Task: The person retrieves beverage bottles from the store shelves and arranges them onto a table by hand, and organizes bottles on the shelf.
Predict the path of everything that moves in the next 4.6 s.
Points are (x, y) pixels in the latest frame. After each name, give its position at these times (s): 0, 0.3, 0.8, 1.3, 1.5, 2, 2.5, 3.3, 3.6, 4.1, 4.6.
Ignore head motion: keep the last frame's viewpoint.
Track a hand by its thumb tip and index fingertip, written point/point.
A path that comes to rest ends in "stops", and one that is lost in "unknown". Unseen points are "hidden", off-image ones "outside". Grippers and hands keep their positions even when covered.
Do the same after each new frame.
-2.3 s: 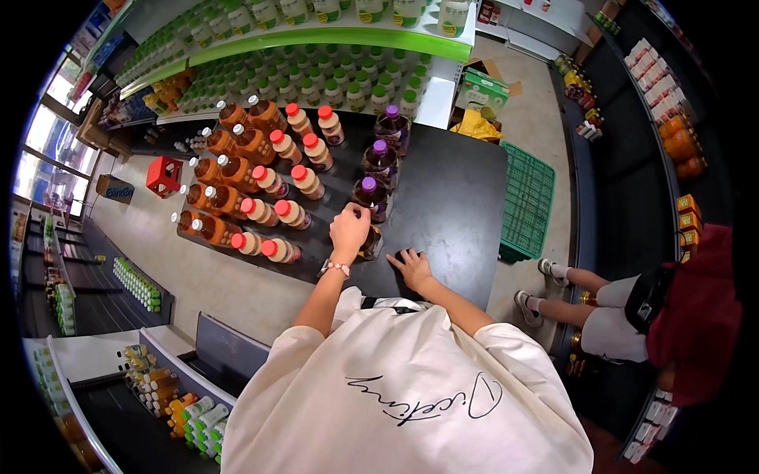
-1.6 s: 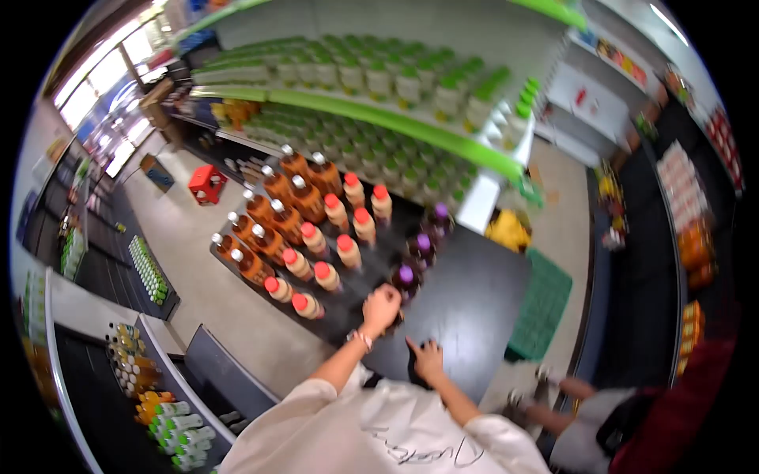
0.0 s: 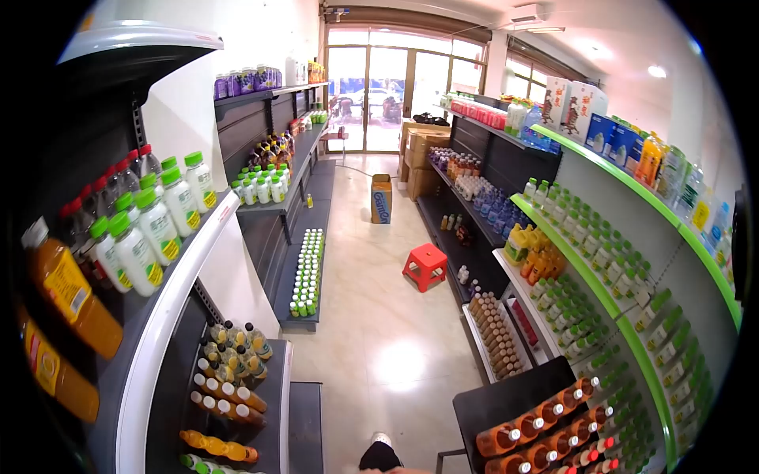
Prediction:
yellow-capped iced tea bottle: hidden hidden (285, 162) (285, 162) (285, 162) (285, 162) (285, 162) (294, 159) (309, 161) (337, 182) (351, 207)

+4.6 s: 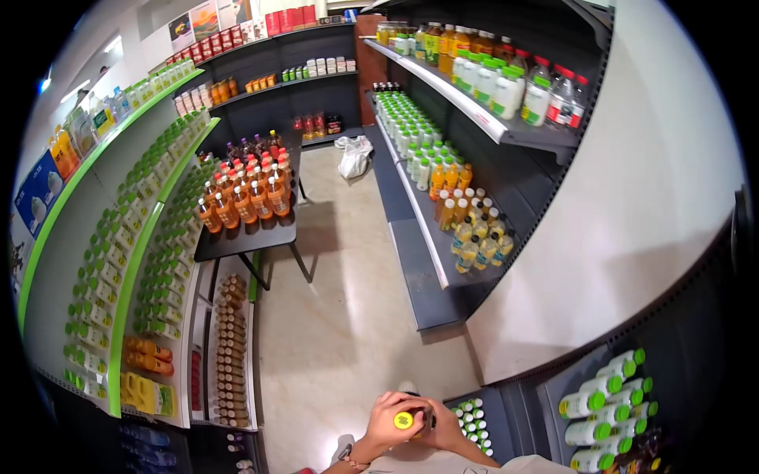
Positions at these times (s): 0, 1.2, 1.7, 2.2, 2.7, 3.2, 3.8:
yellow-capped iced tea bottle: (412, 418) (358, 191) (345, 153) (341, 122) (305, 123) (291, 134) (288, 133)
left hand: (420, 412)/(423, 404) (362, 169)/(360, 166) (347, 139)/(347, 137) (336, 107)/(336, 106) (305, 115)/(302, 116) (288, 126)/(287, 127) (283, 128)/(282, 128)
right hand: (405, 434)/(420, 399) (360, 195)/(360, 184) (342, 151)/(346, 145) (340, 121)/(338, 115) (335, 102)/(331, 104) (292, 128)/(291, 134) (274, 143)/(273, 148)

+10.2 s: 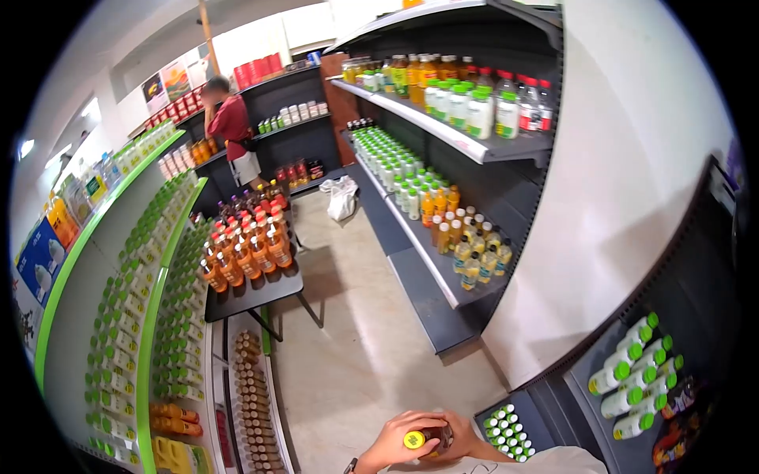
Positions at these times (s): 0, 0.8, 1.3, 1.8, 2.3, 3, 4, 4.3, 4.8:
yellow-capped iced tea bottle: (427, 440) (317, 246) (298, 182) (309, 158) (308, 122) (286, 122) (256, 147) (244, 154) (231, 165)
left hand: (436, 440)/(443, 423) (334, 267)/(334, 263) (310, 204)/(311, 202) (323, 181)/(324, 180) (321, 146)/(321, 144) (300, 147)/(297, 148) (270, 171)/(264, 178) (253, 177)/(248, 183) (237, 189)/(231, 196)
right hand: (422, 454)/(434, 420) (336, 289)/(330, 268) (315, 226)/(309, 213) (326, 199)/(322, 190) (321, 161)/(321, 155) (301, 157)/(300, 154) (274, 180)/(267, 180) (260, 187)/(250, 187) (242, 196)/(233, 194)

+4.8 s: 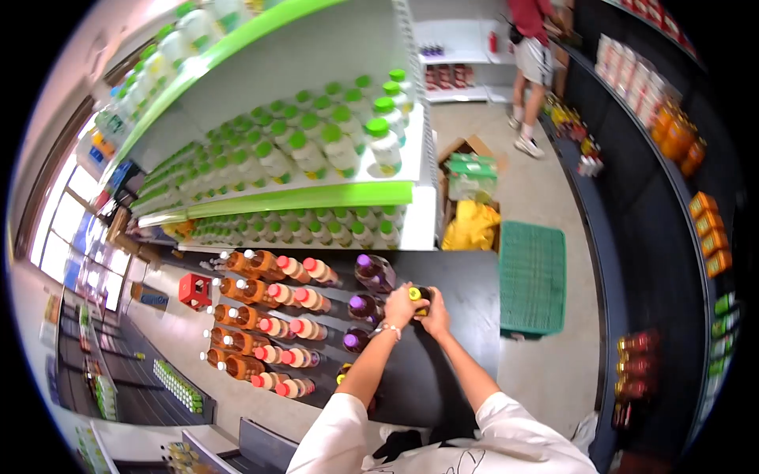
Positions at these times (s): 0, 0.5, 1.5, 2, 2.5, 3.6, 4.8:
yellow-capped iced tea bottle: (419, 301) (411, 289) (404, 288) stops
left hand: (428, 303)/(409, 284) (418, 437)/(419, 420) outside (211, 446)/(217, 439) unknown
right hand: (414, 314)/(430, 287) (412, 303)/(426, 270) (319, 437)/(321, 430) (236, 417)/(238, 413) (200, 405)/(204, 403) (179, 345)/(183, 346) (107, 362)/(108, 364)

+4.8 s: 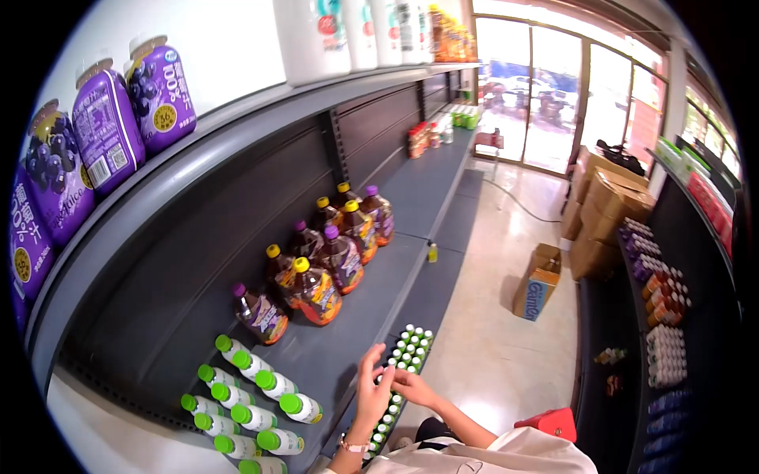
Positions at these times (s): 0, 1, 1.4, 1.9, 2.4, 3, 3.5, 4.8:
yellow-capped iced tea bottle: (314, 293) (350, 308) (394, 393) outside outside hidden hidden hidden
left hand: (391, 369)/(381, 347) (366, 311)/(342, 292) (407, 400)/(373, 389) outside unknown
right hand: (386, 384)/(381, 375) (360, 324)/(344, 286) (408, 394)/(370, 382) outside outside unknown

